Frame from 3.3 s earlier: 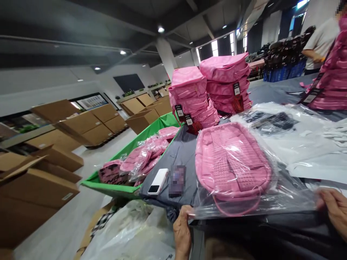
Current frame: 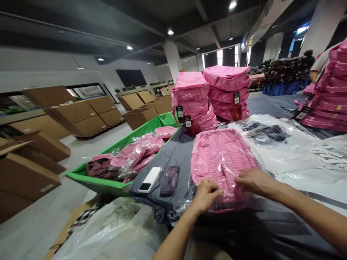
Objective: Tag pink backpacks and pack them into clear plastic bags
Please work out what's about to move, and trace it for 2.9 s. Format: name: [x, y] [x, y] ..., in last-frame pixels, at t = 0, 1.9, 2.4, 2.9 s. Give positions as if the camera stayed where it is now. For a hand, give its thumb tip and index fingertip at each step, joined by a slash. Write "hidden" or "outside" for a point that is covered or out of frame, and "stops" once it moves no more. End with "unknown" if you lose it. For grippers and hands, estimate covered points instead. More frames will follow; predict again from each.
left hand: [221, 191]/[220, 197] [204, 189]/[203, 192] stops

